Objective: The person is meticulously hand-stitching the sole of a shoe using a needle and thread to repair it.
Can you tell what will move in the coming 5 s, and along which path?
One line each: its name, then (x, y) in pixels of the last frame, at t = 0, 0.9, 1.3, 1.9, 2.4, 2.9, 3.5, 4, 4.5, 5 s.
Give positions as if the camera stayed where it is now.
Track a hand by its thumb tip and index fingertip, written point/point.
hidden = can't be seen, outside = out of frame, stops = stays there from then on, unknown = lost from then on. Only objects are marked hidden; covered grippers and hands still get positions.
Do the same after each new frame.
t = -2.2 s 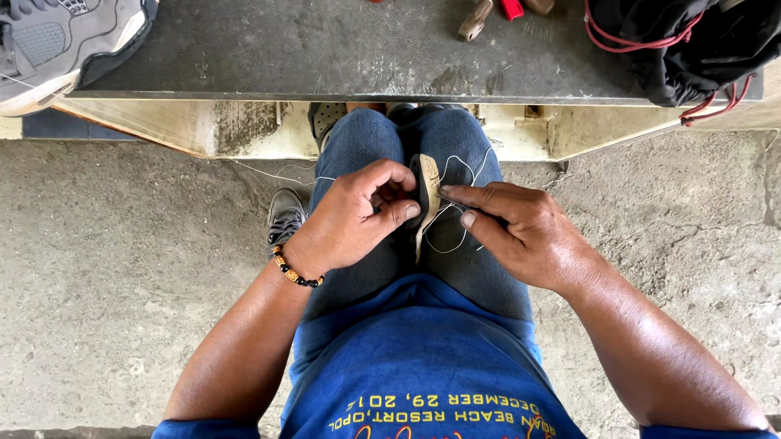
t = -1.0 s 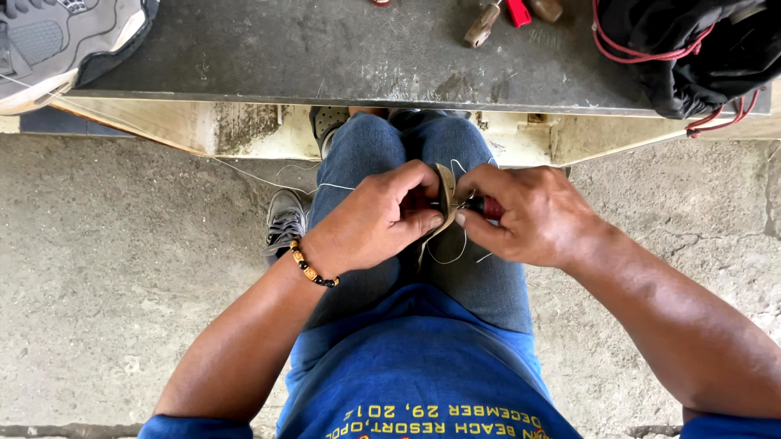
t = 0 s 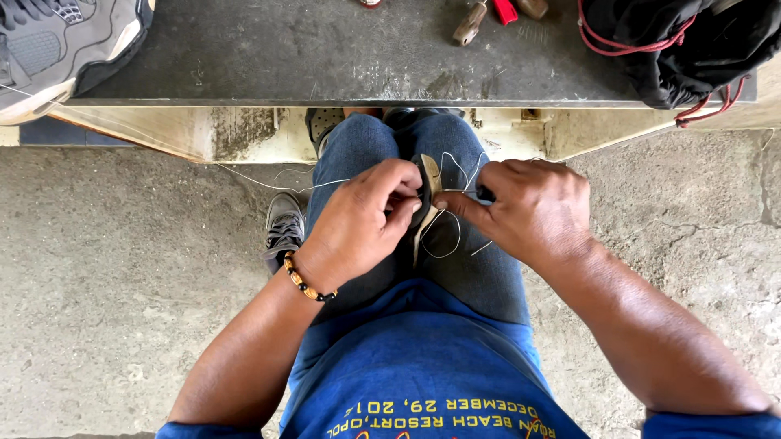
stitching awl with red and black handle: (481, 193) (454, 202) (467, 186) (471, 196) (548, 235) (498, 211) (654, 285) (512, 259) (475, 214) (499, 228)
white thread: (444, 238) (363, 182) (376, 187) (386, 190) (485, 210) (515, 209) (526, 198) (573, 221) (439, 193) (454, 205)
left hand: (412, 202)/(420, 180) (293, 165)/(290, 138) (331, 170)/(324, 139) (359, 187)/(353, 150) (442, 219)/(450, 182) (523, 190)/(532, 179) (463, 196)/(467, 192) (552, 252)/(582, 220) (393, 209)/(402, 186) (402, 224)/(370, 244)
right hand: (445, 198)/(496, 195) (408, 214)/(443, 191) (463, 190)/(455, 174) (471, 201)/(463, 187) (550, 246)/(510, 233) (452, 206)/(447, 188) (606, 305)/(592, 265) (506, 233)/(482, 215) (441, 208)/(448, 185) (482, 217)/(474, 220)

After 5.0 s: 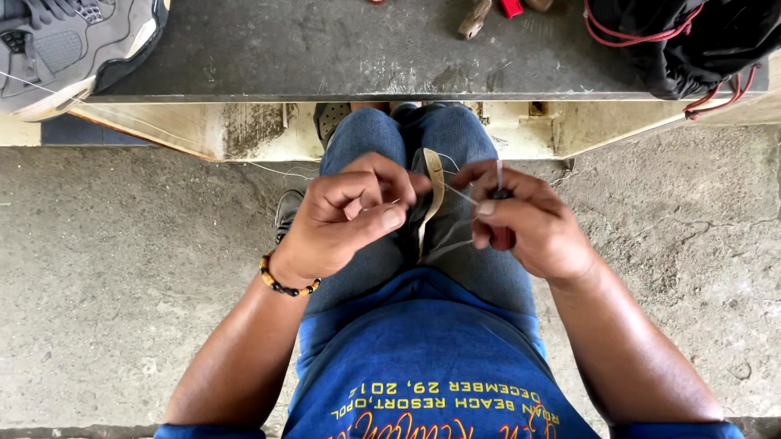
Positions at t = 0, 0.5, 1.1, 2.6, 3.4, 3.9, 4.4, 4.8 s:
black shoe with cream sole: (425, 202) (425, 203) (425, 200) (418, 201) (420, 168) (418, 172) (417, 166) (419, 165)
stitching awl with red and black handle: (502, 217) (470, 205) (471, 204) (490, 195) (474, 139) (472, 143) (475, 142) (470, 147)
white thread: (456, 193) (449, 177) (446, 182) (463, 167) (477, 197) stops
left hand: (406, 212)/(374, 232) (410, 196)/(416, 179) (421, 194)/(372, 190) (435, 163)/(411, 105) (414, 149)/(412, 136) (412, 152)/(410, 137) (421, 148)/(419, 135) (426, 150)/(423, 137)
right hand: (484, 207)/(477, 210) (437, 204)/(456, 192) (431, 198)/(460, 202) (476, 193)/(466, 181) (464, 146)/(441, 128) (466, 148)/(437, 130) (461, 139)/(442, 133) (460, 155)/(449, 141)

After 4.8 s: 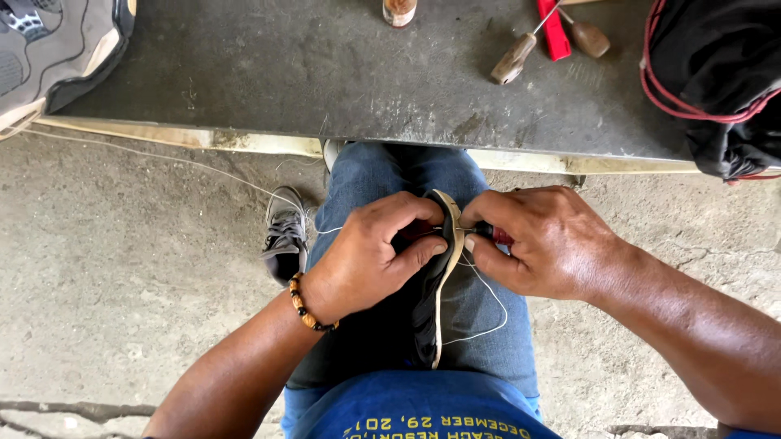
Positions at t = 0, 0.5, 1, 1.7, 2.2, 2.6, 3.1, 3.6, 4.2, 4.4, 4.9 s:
black shoe with cream sole: (434, 278) (433, 280) (427, 281) (419, 287) (422, 281) (428, 281) (426, 283) (427, 305) stops
stitching awl with red and black handle: (492, 233) (484, 225) (484, 219) (529, 183) (459, 223) (484, 209) (484, 223) (685, 392) (588, 274) (566, 247) (529, 242)
white thread: (493, 294) (494, 294) (491, 291) (472, 203) (346, 194) (475, 266) (469, 260) (561, 294) (557, 212) (487, 239) (573, 222)
left hand: (443, 242)/(440, 227) (415, 233)/(435, 232) (412, 237)/(417, 224) (440, 260)/(437, 197) (256, 166)/(255, 138) (400, 230)/(407, 199) (417, 230)/(420, 215) (431, 241)/(434, 195) (565, 258)/(575, 242) (467, 209)/(497, 186) (593, 280)/(606, 249)
right hand: (479, 240)/(468, 221) (475, 228)/(474, 212) (446, 219)/(491, 218) (521, 185)/(517, 208) (409, 244)/(444, 219) (470, 212)/(465, 193) (473, 231)/(463, 211) (709, 421)/(627, 368) (478, 231)/(487, 245) (513, 249)/(515, 244) (496, 235)/(494, 228)

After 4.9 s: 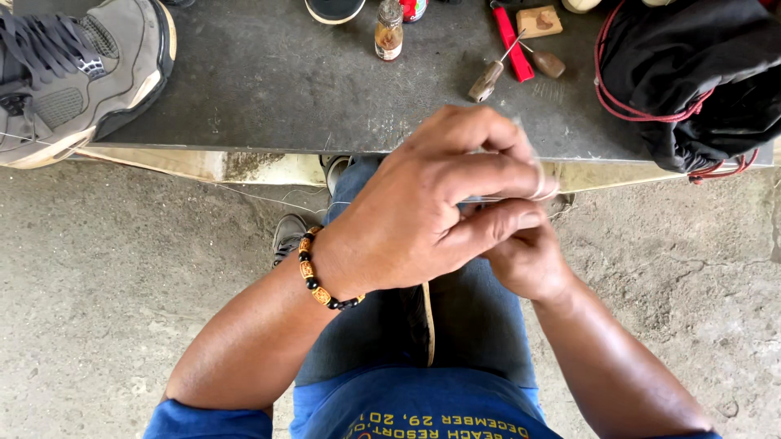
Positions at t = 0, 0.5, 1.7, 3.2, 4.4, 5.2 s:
black shoe with cream sole: (421, 311) (421, 311) (418, 270) (420, 268) (418, 253) (421, 262)
stitching awl with red and black handle: (501, 215) (480, 219) (463, 221) (465, 224) (461, 212) (465, 213)
white thread: (531, 189) (453, 203) (445, 209) (467, 192) (467, 192) (411, 231)
left hand: (539, 217)/(545, 190) (401, 216)/(405, 194) (409, 214)/(377, 210) (411, 226)/(412, 205) (422, 222)/(426, 202) (388, 221)/(395, 213)
right hand: (474, 214)/(473, 211) (444, 215)/(446, 196) (421, 224)/(448, 223) (457, 231)/(437, 210) (459, 213)/(458, 219) (461, 214)/(458, 202)

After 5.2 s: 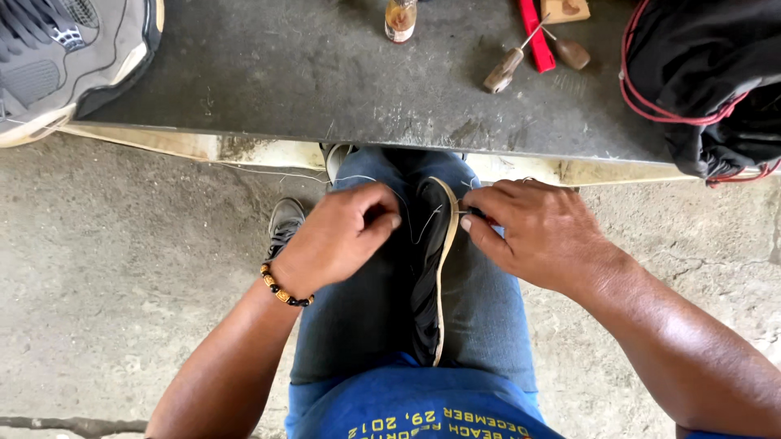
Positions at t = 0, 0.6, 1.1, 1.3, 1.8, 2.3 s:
stitching awl with red and black handle: (476, 213) (473, 213) (472, 212) (472, 216) (475, 211) (491, 204)
white thread: (417, 232) (426, 239) (423, 225) (289, 216) (316, 201) (461, 201)
left hand: (393, 218)/(400, 210) (405, 257)/(410, 258) (407, 242)/(413, 242) (412, 218)/(425, 215) (414, 222)/(421, 202) (439, 245)/(446, 175)
right hand: (471, 215)/(469, 202) (460, 211)/(461, 202) (461, 211)/(460, 202) (459, 213)/(458, 204) (444, 216)/(477, 209) (483, 202)/(478, 222)

